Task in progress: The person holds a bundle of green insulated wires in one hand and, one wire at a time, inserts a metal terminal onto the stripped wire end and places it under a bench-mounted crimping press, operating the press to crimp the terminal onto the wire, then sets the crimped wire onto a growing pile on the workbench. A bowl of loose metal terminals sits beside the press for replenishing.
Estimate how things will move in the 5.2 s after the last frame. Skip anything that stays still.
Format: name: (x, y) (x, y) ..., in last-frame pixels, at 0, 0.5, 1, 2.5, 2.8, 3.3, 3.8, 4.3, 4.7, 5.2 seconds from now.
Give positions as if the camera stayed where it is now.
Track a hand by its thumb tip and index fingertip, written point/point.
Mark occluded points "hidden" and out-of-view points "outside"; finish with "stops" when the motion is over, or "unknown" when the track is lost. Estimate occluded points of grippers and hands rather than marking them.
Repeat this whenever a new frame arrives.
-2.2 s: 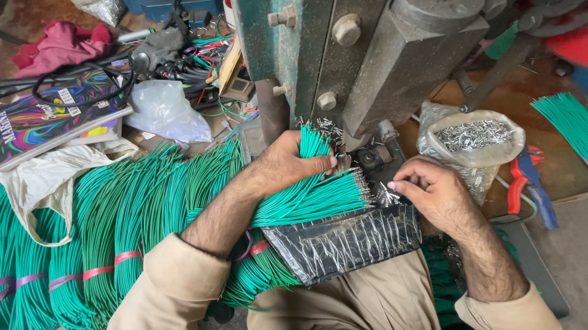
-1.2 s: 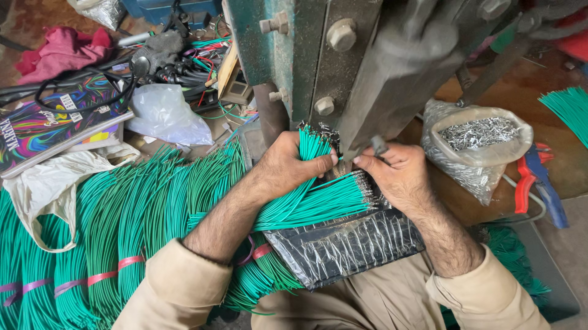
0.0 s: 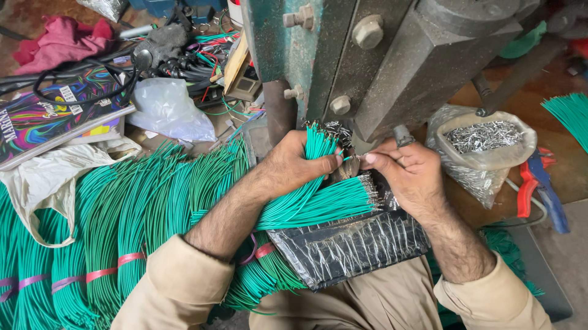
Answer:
right hand: (369, 158)/(367, 155) (362, 159)/(361, 157) (391, 198)/(394, 184) (361, 159)/(360, 156) (366, 156)/(365, 151) (369, 158)/(368, 152) (363, 160)/(360, 155) (363, 159)/(360, 156) (369, 160)/(364, 154) (412, 197)/(407, 184)

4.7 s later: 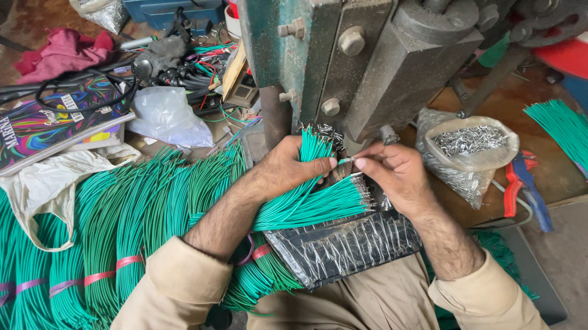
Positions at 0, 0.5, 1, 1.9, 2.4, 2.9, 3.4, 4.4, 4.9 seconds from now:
small metal terminal: hidden hidden (394, 172) (348, 159) hidden hidden hidden hidden hidden
right hand: (362, 164)/(357, 158) (404, 199)/(400, 187) (400, 182)/(398, 167) (356, 163)/(353, 160) (356, 162)/(354, 162) (386, 182)/(381, 174) (393, 194)/(400, 191) (356, 161)/(352, 159) (382, 192)/(380, 185)

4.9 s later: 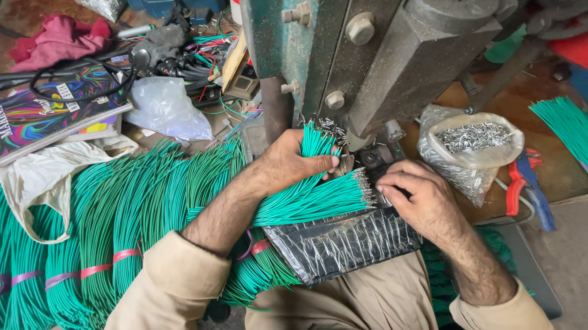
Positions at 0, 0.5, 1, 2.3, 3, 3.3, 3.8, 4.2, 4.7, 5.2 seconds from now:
right hand: (383, 188)/(382, 181) (385, 159)/(386, 149) (361, 157)/(358, 154) (400, 181)/(395, 174) (398, 163)/(394, 159) (366, 160)/(363, 155) (358, 158)/(355, 156) (358, 159)/(356, 157) (364, 169)/(359, 160) (400, 213)/(394, 197)

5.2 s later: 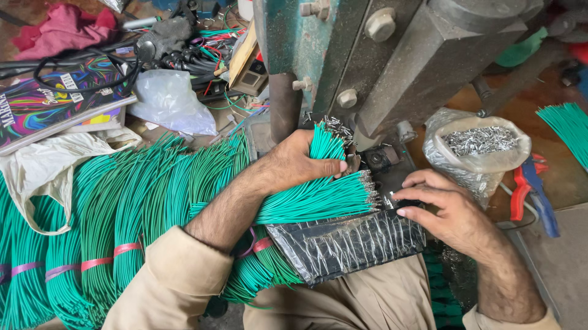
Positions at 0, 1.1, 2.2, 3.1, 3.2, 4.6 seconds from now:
left hand: (344, 169)/(341, 166) (341, 167)/(342, 164) (336, 159)/(335, 161) (340, 166)/(339, 164) (337, 165)/(336, 164) (341, 158)/(338, 162)
right hand: (403, 215)/(397, 198) (395, 162)/(392, 155) (360, 157)/(358, 155) (388, 164)/(384, 157) (383, 160)/(377, 152) (379, 171)/(373, 165)

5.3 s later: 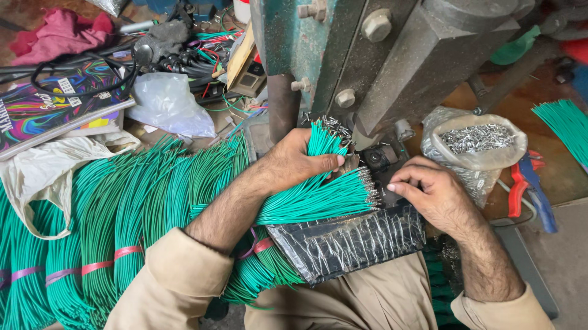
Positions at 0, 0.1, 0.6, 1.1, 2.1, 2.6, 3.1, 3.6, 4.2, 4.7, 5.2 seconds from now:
left hand: (343, 162)/(344, 160) (343, 163)/(344, 161) (340, 163)/(337, 165) (339, 160)/(335, 163) (341, 162)/(340, 158) (334, 160)/(331, 167) (333, 159)/(329, 164) (337, 172)/(331, 164) (330, 165)/(334, 161) (331, 163)/(336, 159) (339, 166)/(337, 165)
right hand: (391, 187)/(393, 184) (395, 191)/(395, 183) (389, 161)/(387, 154) (362, 158)/(359, 157) (390, 182)/(387, 176) (363, 157)/(359, 153) (357, 157)/(356, 155) (440, 142)/(441, 134) (483, 130)/(483, 122) (394, 203)/(388, 197) (404, 171)/(402, 164)

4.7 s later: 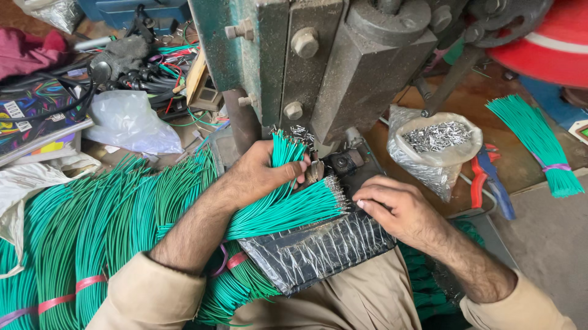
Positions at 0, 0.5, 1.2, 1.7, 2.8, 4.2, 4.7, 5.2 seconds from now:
right hand: (368, 204)/(362, 199) (375, 171)/(373, 165) (331, 163)/(330, 162) (329, 163)/(326, 161) (336, 160)/(334, 158) (365, 179)/(363, 170) (364, 180)/(363, 171) (360, 160)/(358, 153)

